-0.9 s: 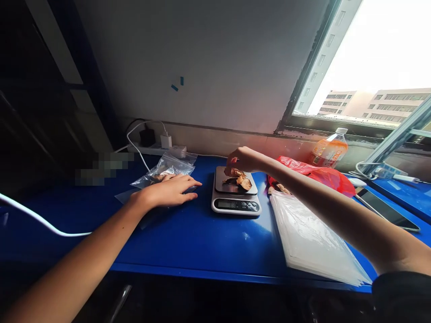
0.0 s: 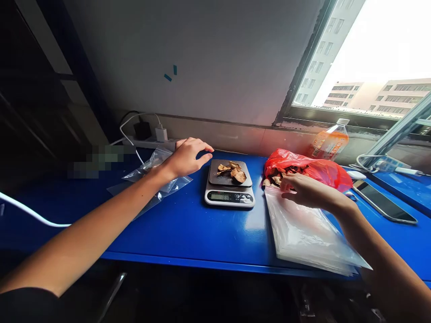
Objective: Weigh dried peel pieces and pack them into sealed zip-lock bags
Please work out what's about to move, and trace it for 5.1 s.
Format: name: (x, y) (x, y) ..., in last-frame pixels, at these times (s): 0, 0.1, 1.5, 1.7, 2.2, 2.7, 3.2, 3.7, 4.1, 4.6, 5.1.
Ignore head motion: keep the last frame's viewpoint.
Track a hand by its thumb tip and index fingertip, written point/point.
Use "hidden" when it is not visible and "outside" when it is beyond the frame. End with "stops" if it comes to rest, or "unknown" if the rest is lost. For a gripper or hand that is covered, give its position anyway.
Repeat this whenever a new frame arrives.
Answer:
first batch of dried peel pieces: (232, 172) (232, 172) (232, 172) (232, 172) (232, 172) (232, 172) (232, 172) (232, 172) (232, 172) (223, 171) (225, 164)
clear zip-lock bag: (310, 231) (310, 231) (305, 229) (297, 216) (211, 228) (200, 217) (202, 230) (207, 185) (178, 162) (184, 168) (185, 171)
left hand: (210, 156)/(212, 154) (210, 160)/(211, 159) (206, 163)/(209, 164) (210, 165)/(213, 167) (223, 185)/(228, 178) (221, 183)/(223, 181) (215, 187)/(219, 196) (220, 218)/(228, 156) (208, 174)/(192, 122) (211, 178)/(199, 133) (213, 177)/(201, 138)
right hand: (285, 194)/(283, 194) (284, 193)/(284, 195) (282, 191)/(283, 193) (286, 178)/(288, 182) (236, 182)/(233, 184) (226, 186)/(227, 182) (236, 194)/(226, 197) (213, 207)/(207, 160) (223, 162)/(227, 143) (218, 177)/(221, 172) (224, 163)/(227, 167)

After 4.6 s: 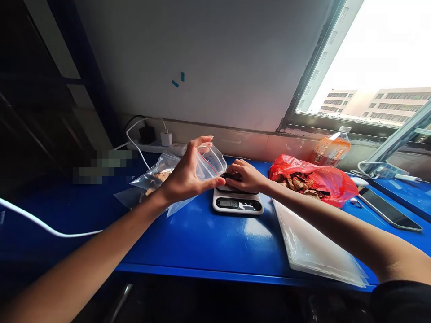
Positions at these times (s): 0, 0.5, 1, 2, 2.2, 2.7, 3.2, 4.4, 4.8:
first batch of dried peel pieces: (234, 177) (237, 170) (221, 164) hidden hidden (228, 221) (222, 234) (175, 168) (183, 183)
clear zip-lock bag: (199, 175) (199, 177) (200, 184) (200, 181) (211, 184) (229, 203) (227, 220) (182, 149) (182, 171)
left hand: (224, 184)/(212, 140) (225, 184)/(213, 144) (232, 190)/(209, 137) (230, 179)/(194, 133) (234, 185)/(200, 132) (219, 163)/(216, 168) (225, 173)/(221, 175) (158, 109)/(154, 114) (178, 137)/(160, 119)
right hand: (225, 182)/(228, 177) (232, 168)/(235, 173) (218, 170)/(220, 174) (209, 168)/(218, 172) (228, 168)/(233, 176) (253, 171)/(254, 165) (230, 178)/(218, 159) (311, 148)/(312, 148) (309, 162)/(310, 168)

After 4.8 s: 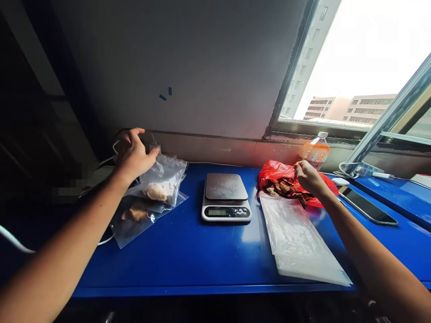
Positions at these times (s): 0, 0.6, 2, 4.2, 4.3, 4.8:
second batch of dried peel pieces: hidden hidden (253, 187) (232, 184) stops
left hand: (166, 150)/(148, 133) (182, 184)/(179, 172) (181, 185)/(181, 176) stops
right hand: (294, 168)/(295, 173) (283, 188)/(288, 188) (255, 178)/(249, 179) (288, 179)/(281, 179) (288, 177)/(281, 176) (268, 180)/(262, 179)

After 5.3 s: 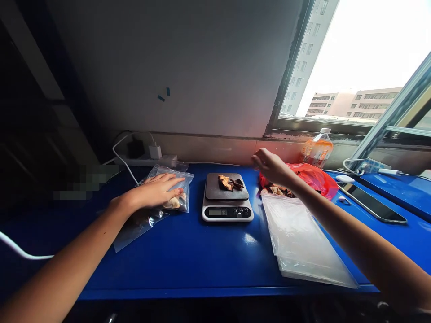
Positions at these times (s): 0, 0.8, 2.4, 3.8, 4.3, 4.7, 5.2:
clear zip-lock bag: hidden (304, 240) (302, 239) (174, 263) (186, 258) (187, 271) (192, 270)
left hand: (182, 189)/(183, 179) (184, 188)/(184, 179) (183, 190)/(183, 179) (185, 202)/(194, 194) (180, 196)/(171, 200) (194, 211)/(195, 216) (197, 213)/(196, 217)
right hand: (253, 161)/(255, 166) (291, 172)/(293, 177) (272, 197)/(282, 200) (204, 198)/(207, 197) (201, 205)/(211, 208) (228, 173)/(229, 166) (222, 182)/(222, 180)

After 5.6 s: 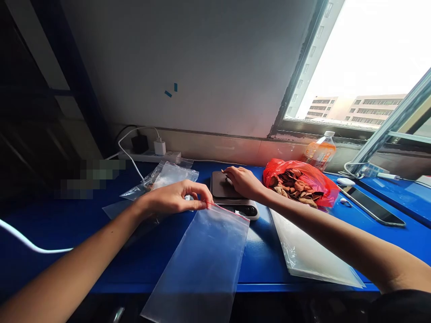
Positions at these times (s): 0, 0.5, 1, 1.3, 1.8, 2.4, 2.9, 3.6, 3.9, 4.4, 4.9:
second batch of dried peel pieces: (232, 180) (226, 178) (229, 191) (231, 195) (228, 208) (221, 204) (213, 242) (226, 249) (220, 242) (191, 200) (179, 191)
clear zip-lock bag: (202, 265) (204, 244) (206, 244) (213, 250) (212, 249) (216, 238) (209, 221) (224, 235) (217, 225) (185, 182) (188, 189)
left hand: (209, 208)/(209, 211) (211, 188)/(211, 190) (212, 190)/(213, 192) (216, 193)/(215, 195) (216, 193)/(217, 194) (216, 187)/(215, 188) (208, 175)/(207, 176) (214, 186)/(210, 179) (206, 178)/(195, 177) (168, 158)/(155, 155) (159, 152)/(151, 142)
right hand: (229, 175)/(224, 173) (224, 169)/(219, 170) (230, 190)/(222, 191) (233, 184)/(222, 187) (226, 197)/(221, 201) (212, 173)/(219, 178) (238, 185)/(239, 187) (219, 188)/(212, 170) (223, 183)/(220, 167) (290, 170)/(292, 164) (323, 160)/(314, 172)

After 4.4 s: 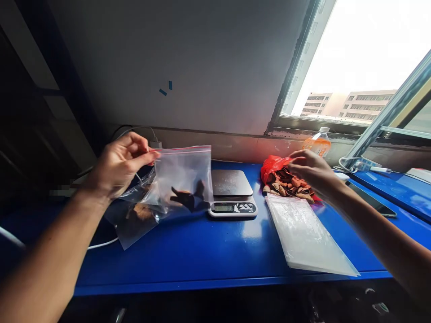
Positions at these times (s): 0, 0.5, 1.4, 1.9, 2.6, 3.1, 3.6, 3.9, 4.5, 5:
second batch of dried peel pieces: (190, 197) (178, 189) hidden hidden hidden hidden hidden hidden hidden hidden
clear zip-lock bag: (183, 179) (184, 188) stops
pale dried peel piece: hidden hidden hidden hidden hidden hidden hidden (266, 173) (222, 177) (222, 177)
dark dried peel piece: hidden hidden hidden hidden hidden hidden hidden hidden (257, 166) (240, 172)
left hand: (165, 156)/(152, 153) (156, 150)/(147, 140) (197, 181)/(195, 175) (195, 181)/(195, 175) (195, 182)/(194, 176) (196, 183)/(196, 176) (198, 183)/(197, 178) (198, 184)/(197, 179) (198, 188)/(199, 182) (199, 188)/(198, 182)
right hand: (287, 165)/(289, 159) (319, 154)/(310, 166) (287, 172)/(289, 173) (289, 171)/(288, 170) (284, 171)/(282, 173) (283, 174)/(280, 174) (286, 172)/(281, 174) (264, 168)/(261, 171) (258, 171)/(251, 163) (239, 173)/(243, 180)

